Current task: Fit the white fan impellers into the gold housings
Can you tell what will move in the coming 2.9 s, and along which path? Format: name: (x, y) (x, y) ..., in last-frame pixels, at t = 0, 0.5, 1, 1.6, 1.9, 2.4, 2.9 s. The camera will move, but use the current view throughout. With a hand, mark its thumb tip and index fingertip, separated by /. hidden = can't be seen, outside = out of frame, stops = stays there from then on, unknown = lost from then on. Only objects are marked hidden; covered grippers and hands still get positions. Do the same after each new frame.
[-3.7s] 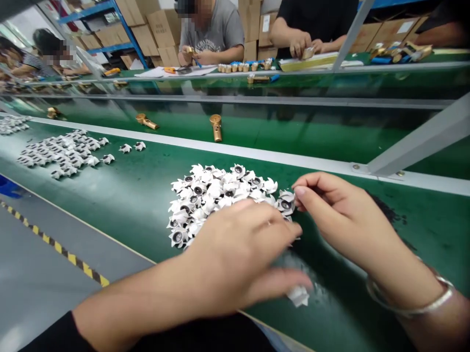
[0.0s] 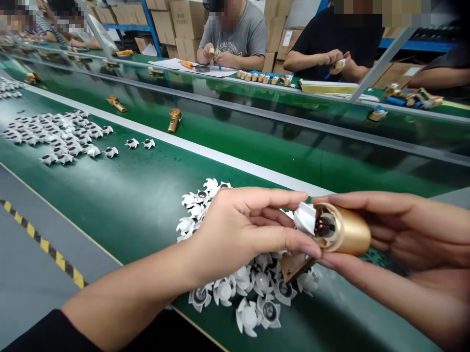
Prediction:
white fan impeller: (305, 219) (306, 236) hidden hidden hidden hidden hidden
white fan impeller: hidden hidden hidden (214, 178) (211, 175) (205, 148) (263, 178)
left hand: (317, 253)/(318, 203) (324, 273)/(330, 223) (220, 166)/(227, 151) (214, 182)/(215, 176) (217, 179)/(216, 174) (210, 150)/(209, 144) (272, 193)/(270, 168)

